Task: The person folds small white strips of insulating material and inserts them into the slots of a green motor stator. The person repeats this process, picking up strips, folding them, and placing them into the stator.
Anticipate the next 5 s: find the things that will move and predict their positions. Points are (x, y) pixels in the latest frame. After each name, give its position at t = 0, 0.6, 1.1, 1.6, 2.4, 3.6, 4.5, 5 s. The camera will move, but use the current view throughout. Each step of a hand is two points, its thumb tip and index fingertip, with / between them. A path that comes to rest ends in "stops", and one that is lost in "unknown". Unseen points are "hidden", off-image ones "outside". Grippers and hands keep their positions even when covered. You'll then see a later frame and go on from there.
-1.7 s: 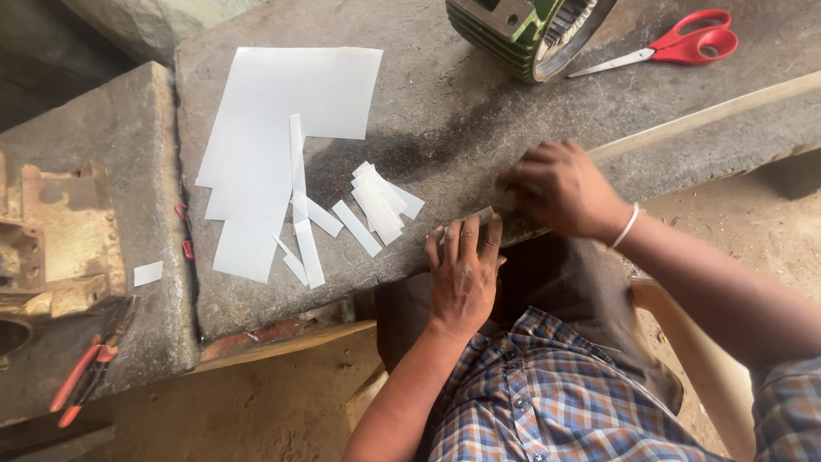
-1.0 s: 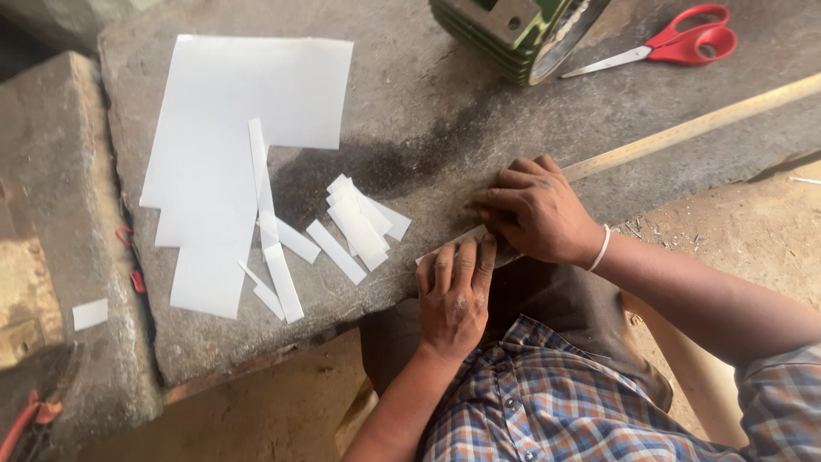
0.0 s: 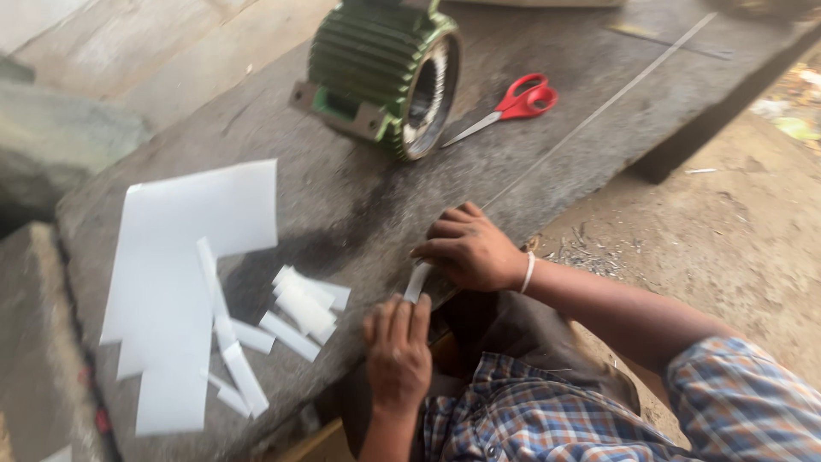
long steel ruler: (571, 132) (541, 167) (536, 170) (540, 169) (530, 152) (543, 142) stops
small white insulation strip: (416, 285) (411, 291) (407, 296) (404, 301) (395, 294) (420, 337) (427, 333) (512, 261)
left hand: (418, 321)/(419, 297) (450, 322)/(424, 289) (435, 318)/(428, 282) (431, 317)/(426, 284) (406, 318)/(380, 298) (416, 342)/(411, 330) (420, 340)/(417, 328) (495, 261)/(492, 250)
right hand: (434, 267)/(416, 256) (437, 265)/(416, 255) (437, 282)/(418, 269) (426, 275)/(407, 262) (421, 289)/(407, 282) (438, 357)/(428, 338) (433, 344)/(425, 322) (497, 274)/(497, 249)

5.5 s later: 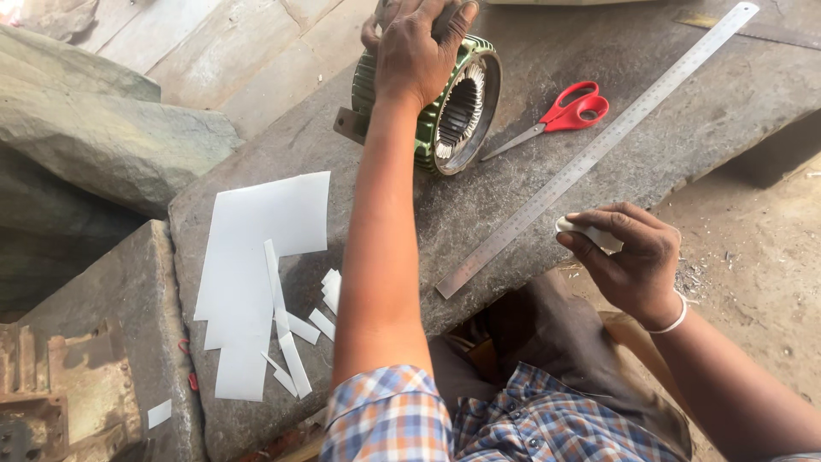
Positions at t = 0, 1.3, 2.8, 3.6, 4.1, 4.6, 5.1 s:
small white insulation strip: (584, 231) (464, 172) (446, 160) (445, 155) (439, 167) hidden hidden
right hand: (561, 236)/(572, 215) (445, 169)/(449, 164) (449, 170)/(455, 171) (447, 174)/(455, 173) (443, 173)/(439, 167) (442, 171)/(438, 168) (478, 154)/(472, 156)

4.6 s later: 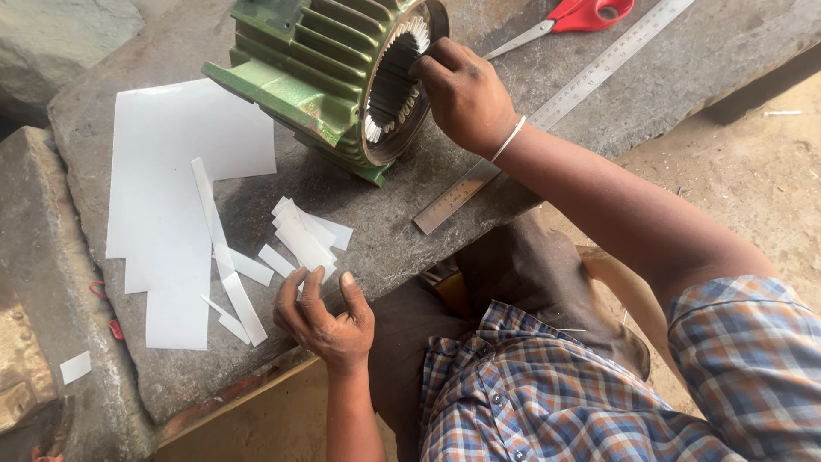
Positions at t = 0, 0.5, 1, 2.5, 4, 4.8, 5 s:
small white insulation strip: (281, 266) (281, 266) (441, 363) (471, 353) (451, 307) (480, 351) (454, 366)
left hand: (344, 276)/(321, 271) (343, 309)/(304, 288) (430, 339)/(417, 331) (449, 324)/(443, 318) (436, 318)/(436, 318) (424, 336)/(416, 313) (427, 345)/(423, 329)
right hand: (425, 76)/(419, 70) (473, 54)/(466, 54) (454, 346)/(437, 322) (459, 318)/(457, 308) (452, 323)/(451, 318) (470, 335)/(462, 320) (461, 362)/(453, 348)

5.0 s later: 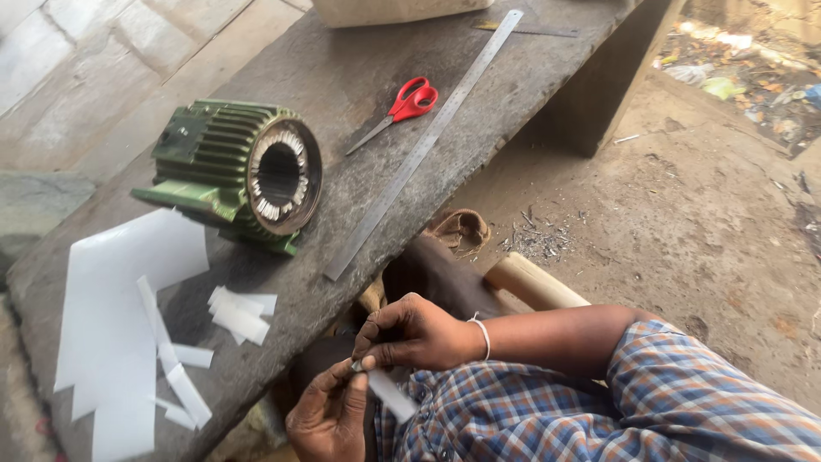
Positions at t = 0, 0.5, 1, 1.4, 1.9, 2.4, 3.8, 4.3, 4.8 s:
long steel ruler: (425, 144) (425, 144) (425, 144) (425, 144) (425, 144) (425, 144) (414, 164) (407, 167) (419, 157)
small white insulation strip: (387, 391) (391, 400) (392, 391) (394, 389) (391, 377) (383, 375) (329, 292) (328, 293) (334, 299)
left hand: (357, 377)/(351, 364) (367, 386)/(359, 375) (366, 376)/(361, 369) (365, 372)/(361, 366) (370, 367)/(361, 359) (375, 374)/(375, 374) (363, 309)/(344, 279) (355, 307)/(341, 280) (367, 308)/(356, 293)
right hand: (368, 366)/(362, 358) (387, 386)/(375, 381) (380, 370)/(368, 360) (379, 363)/(375, 359) (378, 351)/(374, 348) (383, 368)/(377, 364) (346, 274)/(325, 267) (341, 271)/(320, 265) (359, 261)/(340, 259)

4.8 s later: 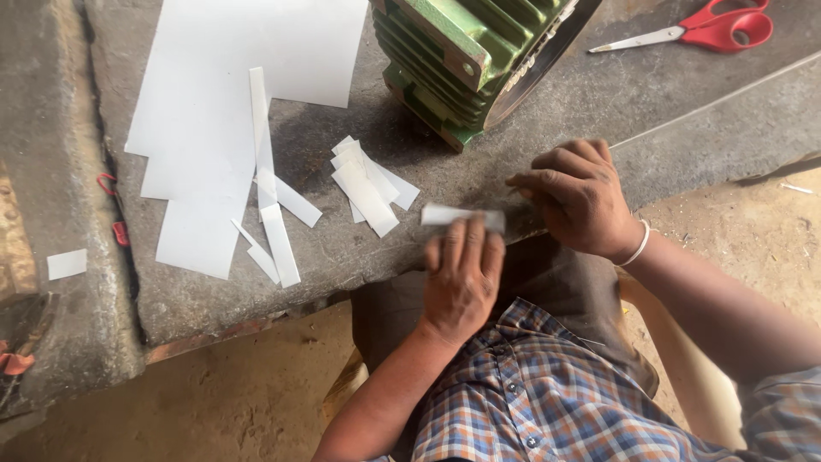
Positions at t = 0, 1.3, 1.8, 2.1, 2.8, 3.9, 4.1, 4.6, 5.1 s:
long steel ruler: (686, 114) (660, 128) (655, 118) (671, 117) (710, 100) stops
small white insulation strip: (462, 218) (463, 225) (470, 221) (466, 224) (493, 297) (494, 299) (489, 298) (498, 292) (490, 292)
left hand: (492, 248)/(493, 229) (485, 256)/(494, 220) (479, 250)/(481, 222) (474, 251)/(470, 232) (496, 301)/(486, 298) (491, 313)/(475, 302) (489, 313)/(478, 301) (482, 299)/(478, 290) (482, 302)/(474, 291)
right hand: (525, 200)/(510, 188) (504, 216)/(486, 193) (506, 221)/(483, 197) (508, 225)/(483, 201) (502, 296)/(493, 293) (483, 315)/(475, 290) (485, 313)/(476, 290) (483, 304)/(479, 280) (487, 311)/(478, 285)

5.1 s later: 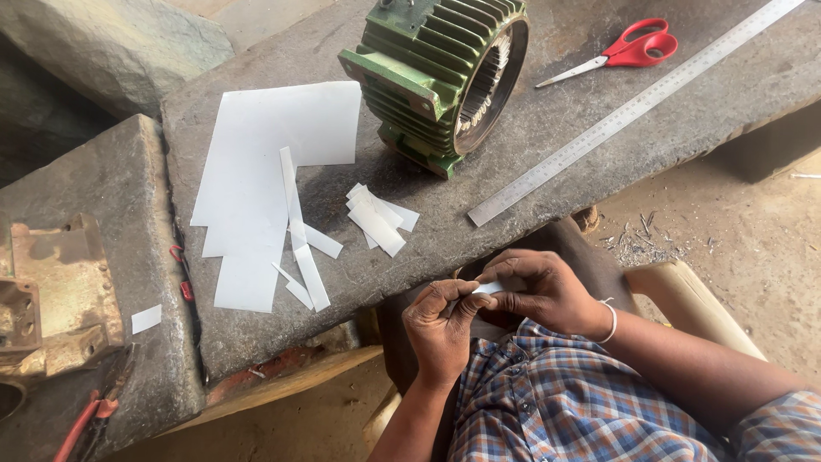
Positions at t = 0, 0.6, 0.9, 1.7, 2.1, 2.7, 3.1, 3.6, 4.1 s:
small white insulation strip: (491, 287) (481, 283) (520, 199) (514, 90) (500, 75) (502, 81) (508, 91) (506, 89) hidden
left hand: (486, 296)/(477, 288) (474, 290)/(464, 285) (451, 274)/(441, 261) (423, 257)/(423, 249) (427, 256)/(426, 249) stops
right hand: (492, 305)/(480, 284) (483, 301)/(471, 277) (488, 200)/(490, 191) (499, 88)/(504, 89) (498, 89)/(505, 97) (492, 89)/(502, 96) (503, 96)/(514, 99) (500, 92)/(511, 98) (492, 89)/(497, 88)

